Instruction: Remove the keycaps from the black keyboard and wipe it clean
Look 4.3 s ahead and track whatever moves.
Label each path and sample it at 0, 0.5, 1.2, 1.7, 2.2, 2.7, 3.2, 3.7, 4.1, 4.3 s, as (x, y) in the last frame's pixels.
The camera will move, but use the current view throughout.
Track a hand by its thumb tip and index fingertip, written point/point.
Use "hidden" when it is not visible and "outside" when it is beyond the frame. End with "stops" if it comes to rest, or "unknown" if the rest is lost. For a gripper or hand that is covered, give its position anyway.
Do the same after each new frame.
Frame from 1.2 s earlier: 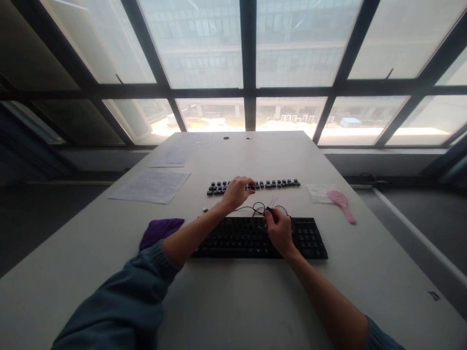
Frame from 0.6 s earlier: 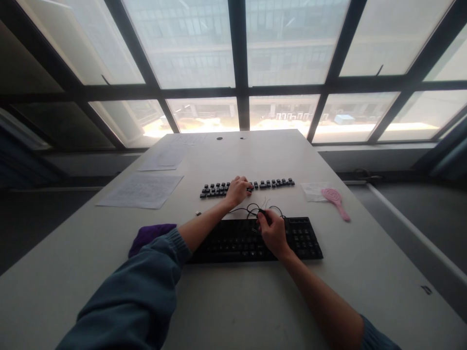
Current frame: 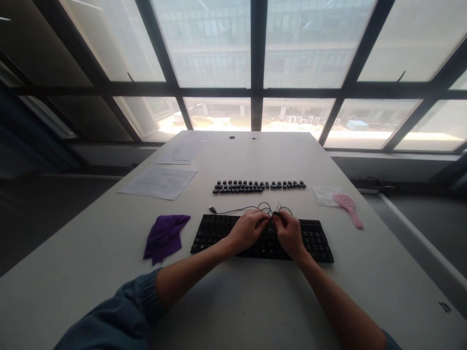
wire keycap puller: (276, 213) (270, 217) (274, 216) (282, 209) (285, 209) (283, 209) (288, 207) (284, 213) (297, 209) (295, 208)
black keycap: hidden hidden (270, 224) (275, 222) (267, 186) (265, 190) stops
left hand: (267, 222)/(271, 221) (268, 234)/(270, 232) (271, 230)/(271, 231) (273, 232)/(277, 231) (266, 190)/(267, 188) (265, 191)/(267, 191) (261, 188)/(264, 186) (273, 229)/(278, 227) (280, 236)/(280, 229) (281, 235)/(281, 231)
right hand: (274, 216)/(274, 222) (270, 221)/(269, 227) (273, 220)/(271, 225) (280, 213)/(279, 222) (281, 212)/(280, 221) (280, 211)/(278, 219) (285, 209)/(282, 217) (282, 217)/(281, 224) (293, 211)/(291, 219) (292, 211)/(290, 218)

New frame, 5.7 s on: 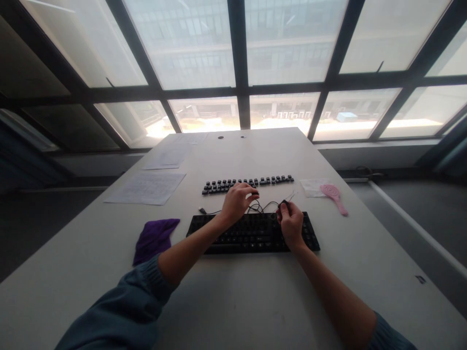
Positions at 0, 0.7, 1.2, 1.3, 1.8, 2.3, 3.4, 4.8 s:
wire keycap puller: (285, 202) (285, 202) (284, 200) (284, 201) (285, 202) (279, 208) (276, 214) (286, 204)
black keycap: (257, 195) (259, 186) stops
black keycap: hidden hidden hidden hidden hidden hidden (273, 220) (265, 183)
left hand: (259, 197)/(259, 195) (262, 185)/(262, 185) (261, 187)/(260, 185) (261, 187)/(260, 185) (268, 201)/(269, 197) (275, 230)/(275, 223) (274, 226)/(275, 227) (266, 187)/(267, 184)
right hand: (282, 203)/(280, 210) (281, 203)/(278, 210) (280, 203)/(279, 211) (281, 203)/(279, 211) (281, 205)/(280, 212) (276, 212)/(277, 219) (276, 216)/(274, 222) (283, 206)/(282, 215)

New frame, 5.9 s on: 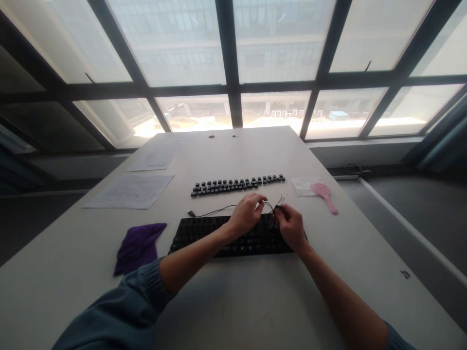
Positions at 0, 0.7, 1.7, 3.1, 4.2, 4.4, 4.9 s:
wire keycap puller: (278, 206) (272, 214) (275, 213) (284, 205) (284, 205) (279, 210) (280, 209)
black keycap: hidden hidden (270, 219) (262, 184) stops
left hand: (263, 203)/(268, 201) (270, 230)/(270, 228) (271, 225)/(272, 226) (265, 184)/(264, 184) (270, 195)/(271, 197) (272, 216)/(275, 218) (274, 231)/(274, 223)

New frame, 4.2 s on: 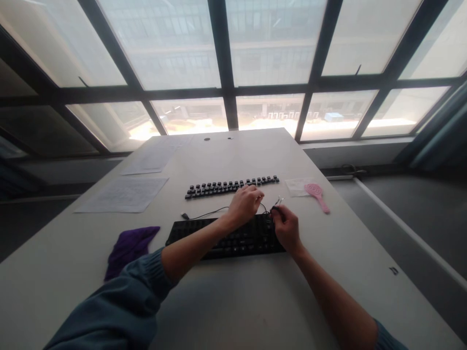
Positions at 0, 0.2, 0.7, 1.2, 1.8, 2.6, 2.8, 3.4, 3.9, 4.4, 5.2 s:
wire keycap puller: (276, 206) (271, 211) (272, 210) (269, 214) (270, 214) (279, 207) (279, 206) (279, 206) (280, 204) (291, 200) (276, 212)
black keycap: hidden hidden hidden hidden (267, 221) (272, 218) (273, 217) (261, 180) (259, 187) stops
left hand: (263, 197)/(264, 199) (265, 218)/(267, 220) (267, 232)/(267, 224) (268, 227)/(268, 226) (269, 227)/(270, 227) (269, 226)/(273, 219) (270, 226)/(274, 222) (260, 186)/(262, 183) (260, 187)/(260, 185) (265, 190)/(267, 188) (267, 222)/(275, 224)
right hand: (273, 211)/(271, 215) (270, 214)/(268, 219) (271, 213)/(271, 220) (268, 216)/(268, 223) (269, 217)/(267, 221) (277, 209)/(275, 218) (277, 208)/(276, 217) (277, 207)/(275, 215) (277, 207)/(275, 214) (288, 202)/(286, 207) (276, 215)/(275, 221)

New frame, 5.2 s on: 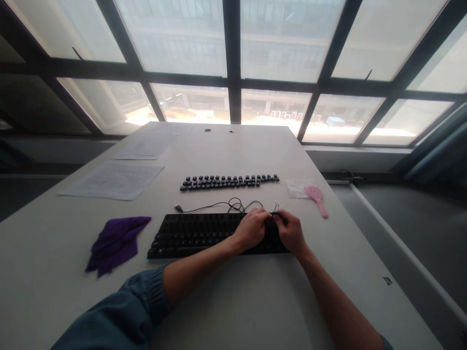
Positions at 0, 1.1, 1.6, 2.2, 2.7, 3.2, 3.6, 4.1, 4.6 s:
wire keycap puller: (275, 213) (279, 214) (286, 207) (287, 206) (288, 205) (289, 204) (288, 209) (286, 210) (284, 212)
black keycap: hidden (274, 220) (279, 217) (279, 217) (263, 179) (262, 182) stops
left hand: (264, 222)/(272, 225) (274, 224)/(275, 226) (276, 227)/(280, 220) (275, 222)/(278, 219) (264, 181)/(265, 180) (265, 184)/(266, 180) (277, 216)/(281, 215) (279, 232)/(281, 222) (279, 230)/(279, 225)
right hand: (275, 216)/(273, 222) (277, 216)/(275, 220) (284, 210)/(282, 217) (285, 208)/(283, 215) (285, 207)/(282, 214) (287, 206)/(283, 214) (286, 211)/(284, 218) (285, 213)/(283, 220) (282, 215)/(281, 223)

